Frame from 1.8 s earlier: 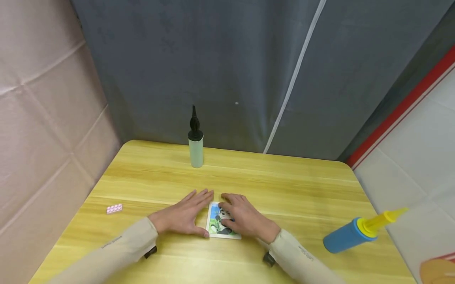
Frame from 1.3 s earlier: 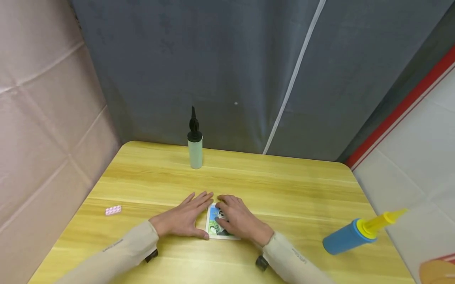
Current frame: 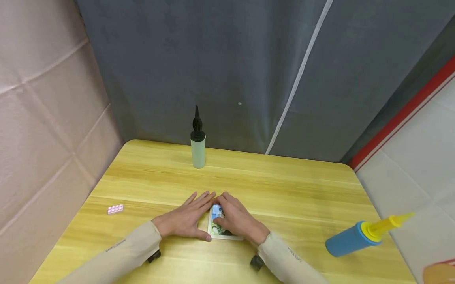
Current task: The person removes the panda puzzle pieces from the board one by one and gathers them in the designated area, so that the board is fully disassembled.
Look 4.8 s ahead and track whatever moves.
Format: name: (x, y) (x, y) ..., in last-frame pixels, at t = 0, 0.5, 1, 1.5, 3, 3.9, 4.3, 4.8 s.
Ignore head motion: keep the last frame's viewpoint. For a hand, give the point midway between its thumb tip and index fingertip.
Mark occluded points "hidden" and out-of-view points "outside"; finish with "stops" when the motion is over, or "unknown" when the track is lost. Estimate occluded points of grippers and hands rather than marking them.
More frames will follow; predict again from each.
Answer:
blue sky corner puzzle piece: (217, 210) (216, 210) (237, 190) (251, 186) stops
right hand: (212, 214) (211, 210) (235, 188) (249, 185) (228, 209) (222, 213) stops

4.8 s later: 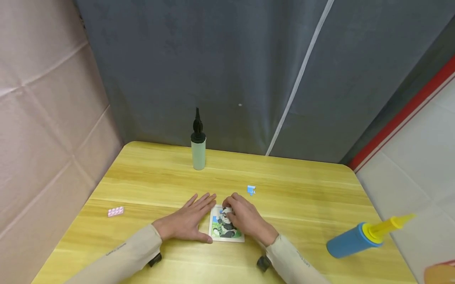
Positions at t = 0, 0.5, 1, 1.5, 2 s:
panda face puzzle piece: (227, 211) (227, 210) (227, 211) (230, 206) (255, 188)
right hand: (224, 212) (224, 213) (225, 214) (227, 206) (251, 189)

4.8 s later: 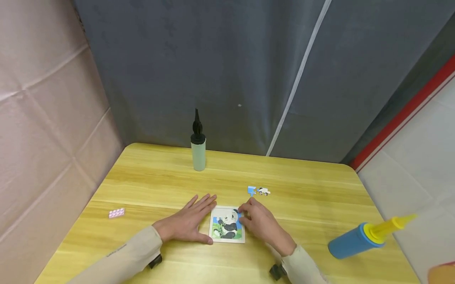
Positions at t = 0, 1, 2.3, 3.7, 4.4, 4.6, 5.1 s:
panda ear corner puzzle piece: (237, 213) (236, 214) (235, 214) (237, 214) (247, 203) (261, 195) (276, 193)
right hand: (239, 217) (236, 219) (232, 219) (232, 220) (245, 202) (260, 194) (277, 192)

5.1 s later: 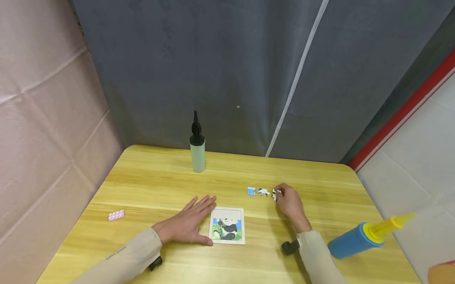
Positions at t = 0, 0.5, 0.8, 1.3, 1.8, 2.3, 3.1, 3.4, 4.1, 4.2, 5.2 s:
blue and green bamboo puzzle piece: (218, 224) (218, 224) (218, 224) (218, 224) (218, 224) (218, 224) (217, 223) (218, 223) (219, 225) (219, 225) (241, 205)
right hand: (277, 193) (276, 192) (276, 191) (254, 200) (229, 218) (221, 226) (218, 229) (218, 229) (218, 228) (218, 228) (241, 207)

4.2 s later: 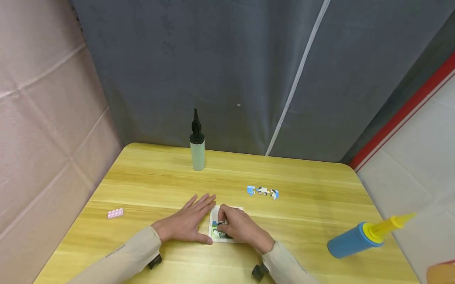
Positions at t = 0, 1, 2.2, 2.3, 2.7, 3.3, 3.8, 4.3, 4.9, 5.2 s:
blue and green bamboo puzzle piece: (218, 223) (241, 203) (251, 202) stops
right hand: (218, 227) (241, 206) (253, 204) (253, 204) (250, 204) (230, 219) (225, 225) (225, 224) (226, 219) (233, 212)

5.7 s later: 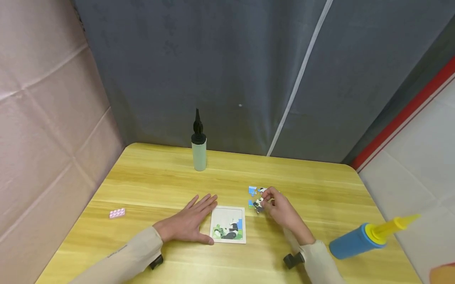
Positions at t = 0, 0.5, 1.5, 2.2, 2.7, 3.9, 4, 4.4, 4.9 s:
blue edge puzzle piece with panda arm: (238, 224) (238, 224) (238, 224) (238, 224) (237, 225) (260, 208) (265, 206) (279, 206) (279, 207)
right hand: (262, 202) (269, 202) (249, 217) (239, 228) (239, 227) (263, 207) (268, 206) (284, 204) (284, 205)

